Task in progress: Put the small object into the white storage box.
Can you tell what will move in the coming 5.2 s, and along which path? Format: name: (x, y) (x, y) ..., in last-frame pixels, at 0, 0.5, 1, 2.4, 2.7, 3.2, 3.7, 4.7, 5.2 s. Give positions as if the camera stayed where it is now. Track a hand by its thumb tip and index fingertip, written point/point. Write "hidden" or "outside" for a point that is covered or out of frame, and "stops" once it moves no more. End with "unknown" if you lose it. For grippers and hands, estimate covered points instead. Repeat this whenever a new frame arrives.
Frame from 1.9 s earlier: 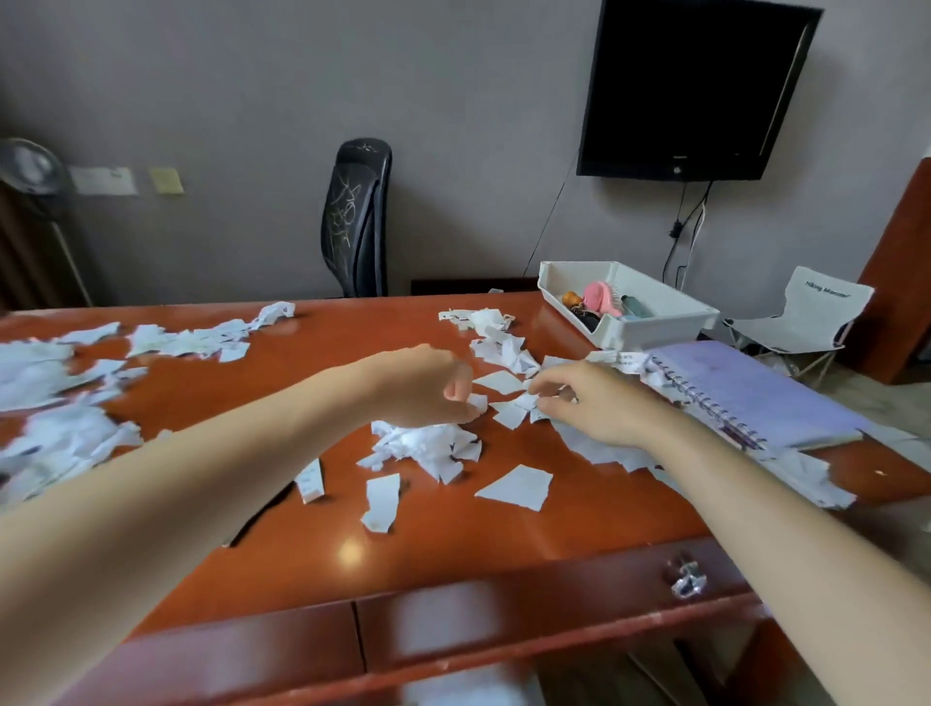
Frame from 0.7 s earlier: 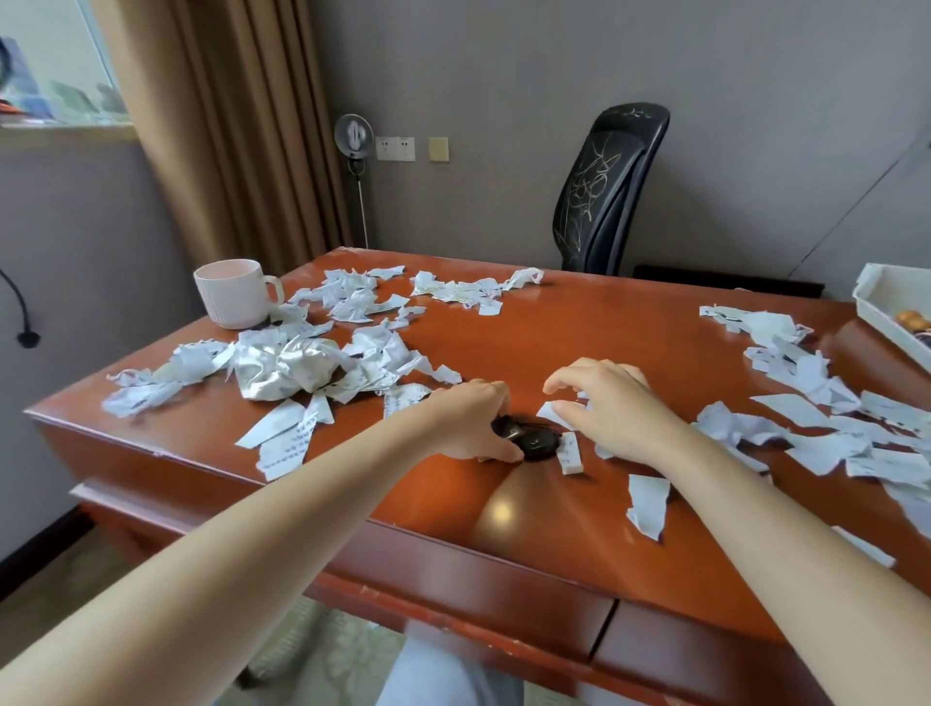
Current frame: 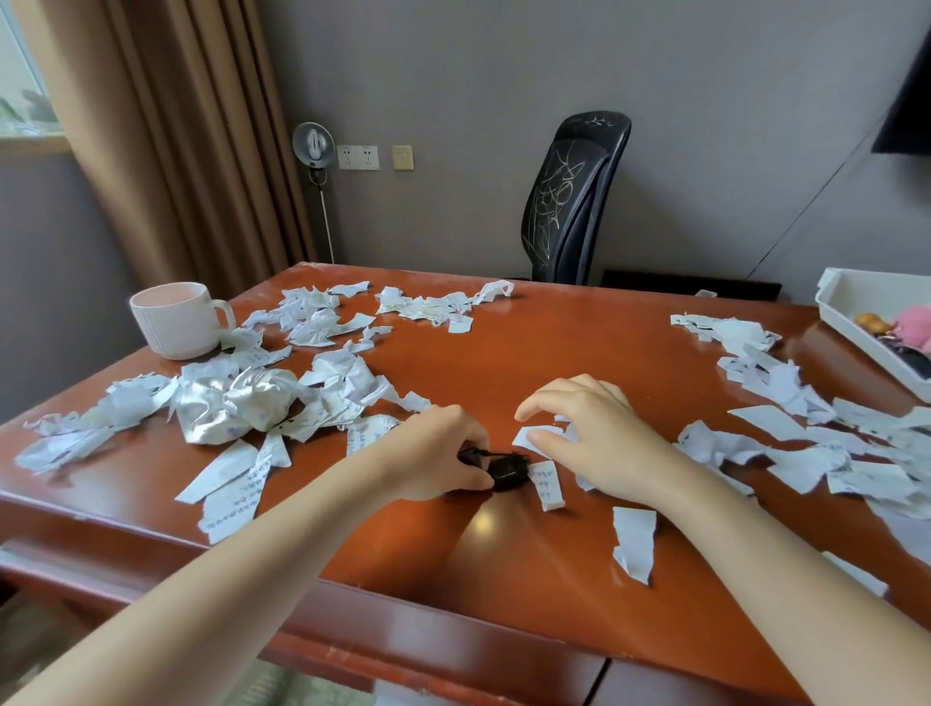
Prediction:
black car key with tag: (503, 470) (454, 449) (459, 422) (415, 369) (459, 353) (683, 319) outside outside outside
white satin scrunchie: (236, 403) (236, 403) (236, 403) (260, 343) (331, 346) (535, 301) (851, 270) (891, 278) (879, 294)
left hand: (495, 473)/(485, 468) (471, 395)/(466, 414) (458, 368)/(459, 371) (259, 288)/(261, 299) (335, 272)/(340, 310) (570, 265)/(557, 272) (841, 229)/(836, 241) (868, 261)/(872, 264) (863, 271)/(865, 274)
right hand: (523, 422)/(505, 414) (469, 444)/(459, 434) (459, 398)/(446, 401) (409, 338)/(406, 346) (454, 320)/(456, 333) (676, 288)/(679, 307) outside outside outside

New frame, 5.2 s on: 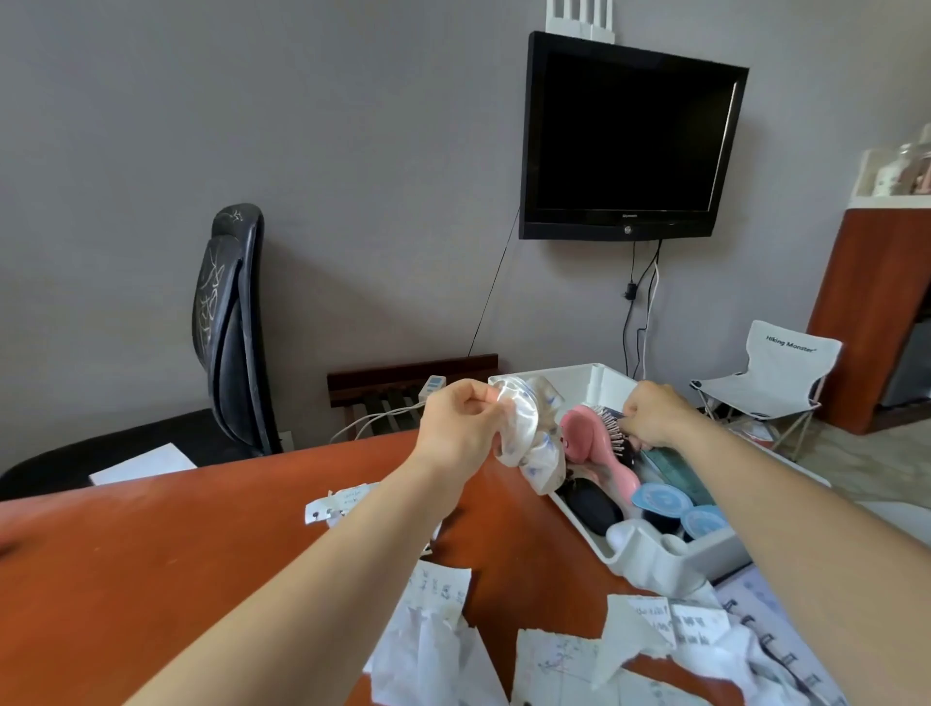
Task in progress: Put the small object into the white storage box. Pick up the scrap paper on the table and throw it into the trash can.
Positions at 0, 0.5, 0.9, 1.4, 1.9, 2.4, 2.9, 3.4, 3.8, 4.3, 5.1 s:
white satin scrunchie: (528, 429) (553, 386) (565, 393) (553, 420) (551, 424) (545, 419) (545, 419) (545, 419) (545, 419) (545, 419) hidden
left hand: (506, 400)/(508, 405) (524, 367)/(528, 367) (518, 393)/(510, 376) (551, 439)/(538, 409) (513, 421)/(505, 399) (327, 510)/(342, 528) unknown
right hand: (628, 423)/(638, 434) (564, 343)/(526, 383) (577, 380)/(577, 363) (573, 394)/(555, 403) (573, 383)/(565, 399) (435, 500)/(423, 497) outside unknown

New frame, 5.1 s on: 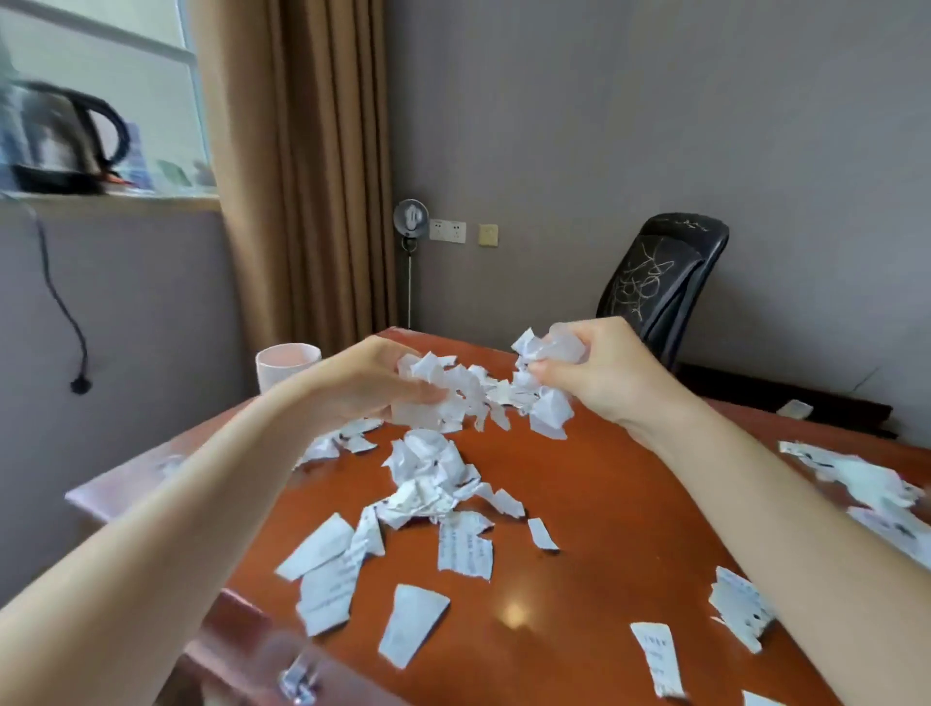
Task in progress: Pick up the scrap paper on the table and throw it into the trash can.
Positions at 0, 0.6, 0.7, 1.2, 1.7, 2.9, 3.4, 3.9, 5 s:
bunch of torn white paper scraps: (439, 393) outside outside outside outside outside outside hidden hidden
crumpled white paper scraps: (545, 376) (81, 515) (11, 555) outside outside outside outside hidden hidden
left hand: (454, 397)/(442, 386) outside outside outside outside outside outside/(22, 633) (215, 505)/(206, 443) (194, 469)/(202, 458)
right hand: (525, 360)/(548, 376) (50, 509)/(62, 511) outside outside outside outside (10, 604)/outside (305, 523)/(294, 479) (338, 581)/(312, 530)

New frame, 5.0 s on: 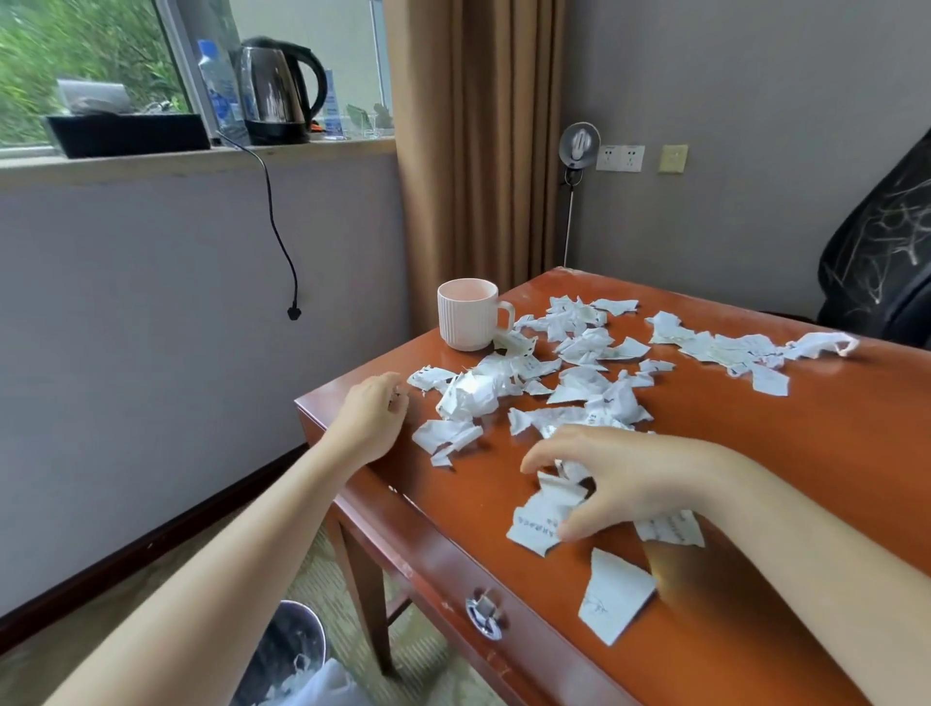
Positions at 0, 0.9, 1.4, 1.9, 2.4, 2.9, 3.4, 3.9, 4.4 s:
wad of white paper scraps with ragged strip: (463, 408) (472, 408) (476, 405) (493, 392) (488, 387) (468, 328) (371, 381) (275, 414) (175, 542)
handwritten paper scraps: (545, 512) (537, 518) (542, 513) (553, 489) (588, 386) (560, 356) (449, 412) (403, 389) (242, 508)
left hand: (395, 390)/(400, 381) (460, 439)/(454, 428) (461, 415)/(451, 417) (484, 414)/(486, 365) (492, 387)/(483, 367) (471, 331)/(467, 336) (374, 385)/(374, 393) (271, 416)/(278, 419) (175, 530)/(181, 535)
right hand: (539, 528)/(508, 469) (542, 534)/(522, 500) (547, 513)/(559, 507) (568, 484)/(515, 459) (581, 403)/(567, 391) (553, 368)/(541, 322) (446, 430)/(454, 421) (391, 407)/(385, 382) (236, 514)/(226, 498)

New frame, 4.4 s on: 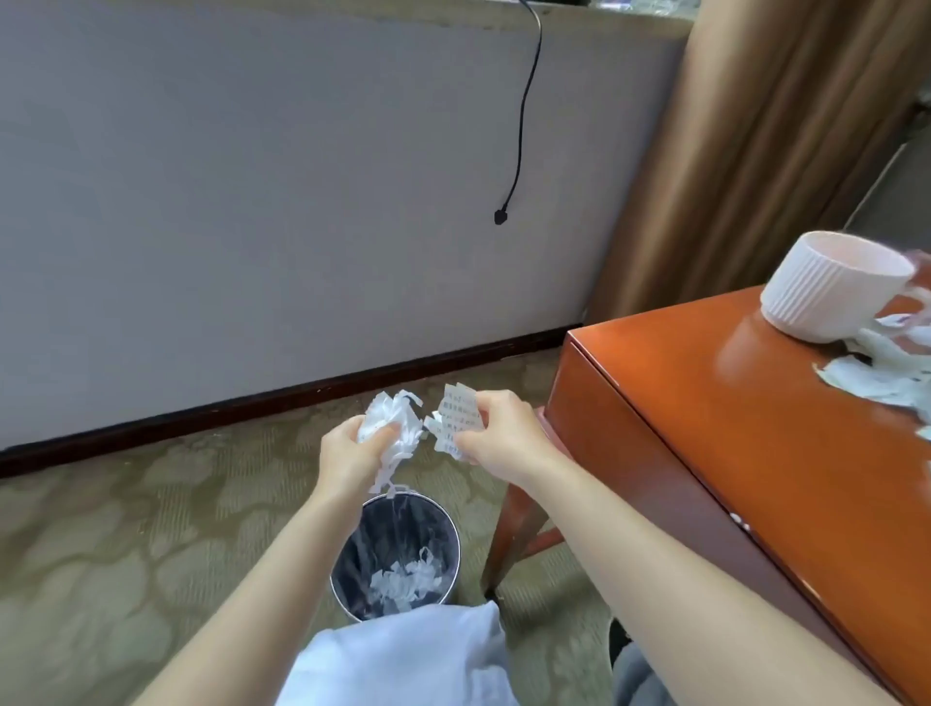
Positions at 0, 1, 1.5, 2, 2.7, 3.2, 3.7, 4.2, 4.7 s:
wad of white paper scraps with ragged strip: (390, 429) (384, 551) (398, 577) (398, 577) hidden hidden hidden hidden hidden
handwritten paper scraps: (455, 421) (419, 569) (419, 577) (419, 577) hidden hidden hidden hidden hidden
left hand: (398, 421)/(400, 427) (381, 549)/(370, 554) (397, 534)/(405, 531) (430, 493)/(430, 499) outside outside outside outside outside
right hand: (464, 433)/(451, 408) (424, 569)/(423, 559) (431, 545)/(430, 538) (450, 470)/(441, 467) outside outside outside outside outside

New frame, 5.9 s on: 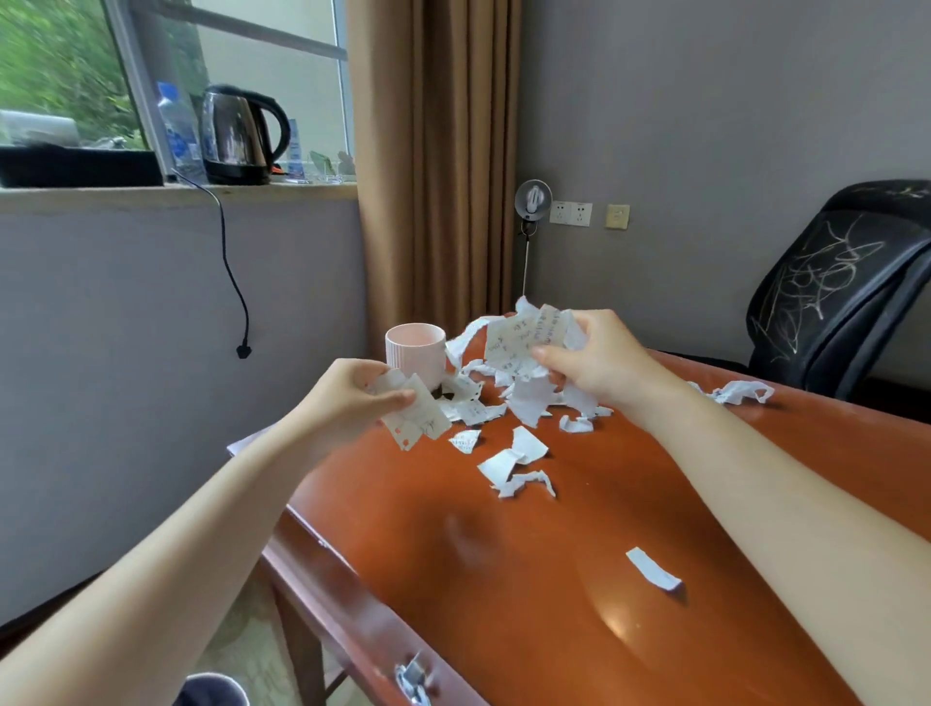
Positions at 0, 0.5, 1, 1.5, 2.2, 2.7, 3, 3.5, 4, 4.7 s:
flat white paper scraps: (412, 409) (168, 498) (7, 675) outside outside outside outside hidden hidden hidden
large bunch of handwritten paper scraps: (527, 349) (242, 412) (52, 581) (141, 687) outside outside outside hidden hidden hidden
small white paper strip: (653, 569) (653, 569) (653, 569) (653, 569) (653, 569) (653, 569) (653, 569) (653, 569) (653, 569) (636, 458)
left hand: (411, 393)/(408, 400) (170, 478)/(172, 489) (3, 666)/(16, 667) outside outside outside (98, 627)/(106, 625) (297, 536)/(305, 523) (534, 529)/(533, 490) (507, 443)/(446, 396)
right hand: (527, 340)/(523, 317) (270, 415)/(266, 421) (85, 570)/(82, 579) (176, 673)/(166, 681) outside (148, 671)/(145, 683) (124, 601)/(113, 611) (320, 508)/(307, 503) (627, 559)/(594, 529) (602, 457)/(599, 456)

